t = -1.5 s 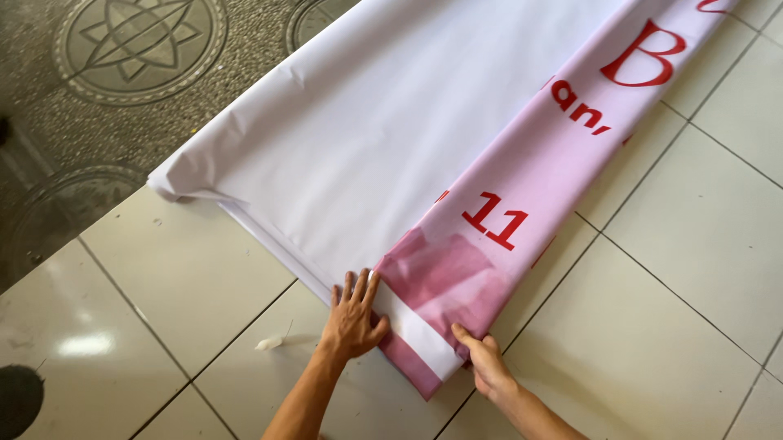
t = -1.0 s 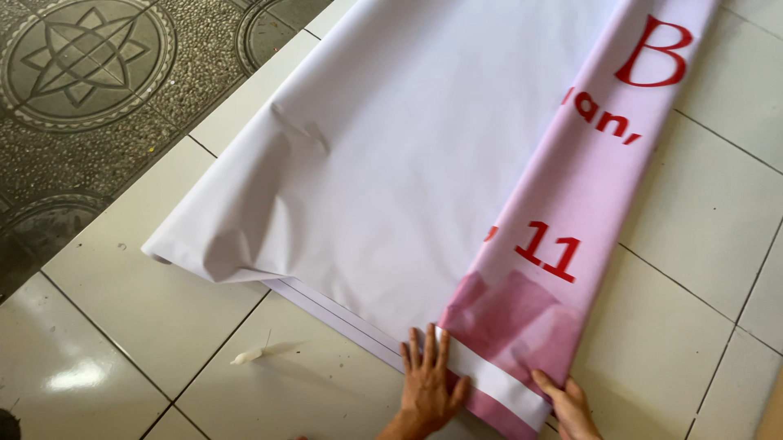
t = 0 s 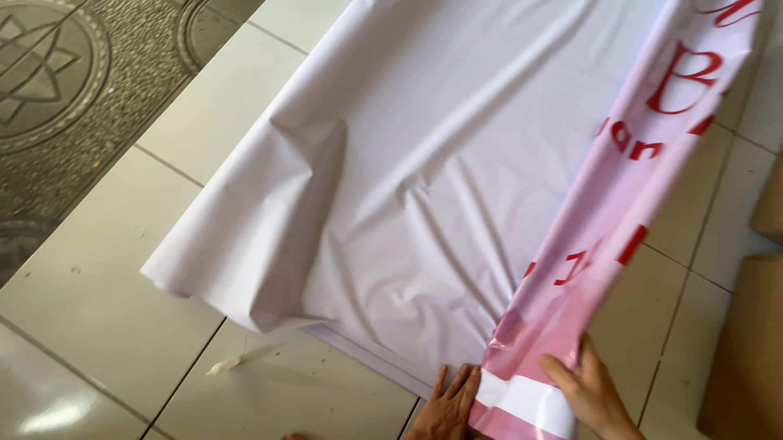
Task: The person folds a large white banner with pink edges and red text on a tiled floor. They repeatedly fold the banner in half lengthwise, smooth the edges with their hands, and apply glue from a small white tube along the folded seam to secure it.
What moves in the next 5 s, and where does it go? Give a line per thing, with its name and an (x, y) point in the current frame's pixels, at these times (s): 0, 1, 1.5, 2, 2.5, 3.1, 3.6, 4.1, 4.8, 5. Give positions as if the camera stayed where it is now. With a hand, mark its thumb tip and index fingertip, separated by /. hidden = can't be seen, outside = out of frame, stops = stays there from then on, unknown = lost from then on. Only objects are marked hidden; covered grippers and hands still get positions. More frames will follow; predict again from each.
large white banner with pink print and red text: (459, 196) (423, 160) (410, 163) (409, 171) (421, 172) (467, 196) (502, 210) (506, 212) (479, 169) (477, 168)
right hand: (543, 356)/(553, 335) (449, 325)/(462, 313) (420, 342)/(421, 326) (469, 367)/(477, 353) (495, 366)/(481, 362) (579, 412)/(582, 404) outside outside/(481, 398) (292, 333)/(278, 296) (278, 330)/(264, 292)

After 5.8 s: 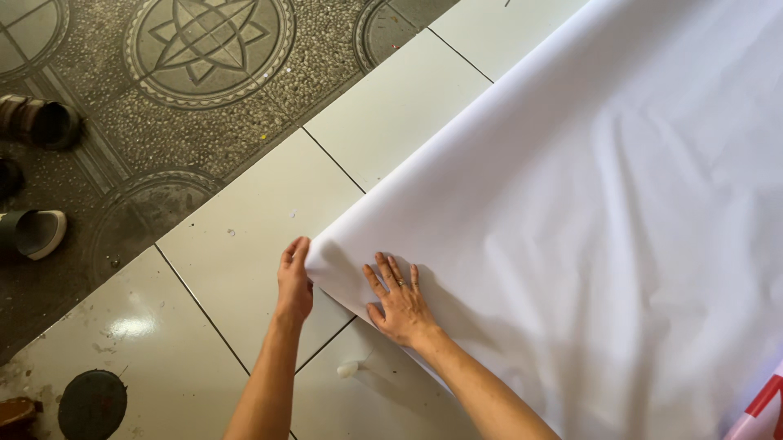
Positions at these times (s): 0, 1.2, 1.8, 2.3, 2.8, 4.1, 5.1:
large white banner with pink print and red text: (624, 214) (544, 166) (499, 145) (481, 133) (490, 139) (583, 229) (540, 244)
left hand: (308, 241)/(300, 240) (281, 202)/(264, 201) (266, 187)/(235, 170) (253, 185)/(217, 168) (258, 216)/(221, 208) (484, 404)/(474, 396) (488, 391)/(477, 380)
right hand: (370, 306)/(364, 267) (316, 259)/(307, 224) (300, 238)/(294, 206) (301, 236)/(295, 206) (319, 259)/(321, 238) outside/(525, 422) outside

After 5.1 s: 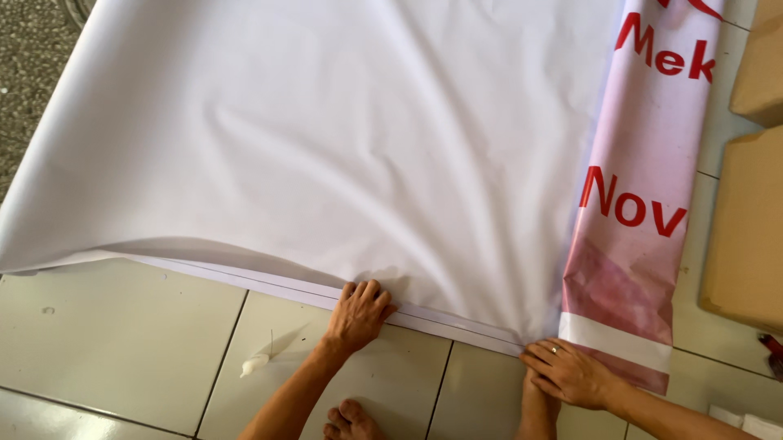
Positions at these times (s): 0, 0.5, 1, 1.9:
left hand: (394, 305)/(382, 302) (389, 306)/(382, 303) (385, 306)/(363, 299) (379, 298)/(359, 295)
right hand: (531, 379)/(521, 356) (572, 362)/(566, 350) (570, 359)/(572, 359) (515, 376)/(496, 346)

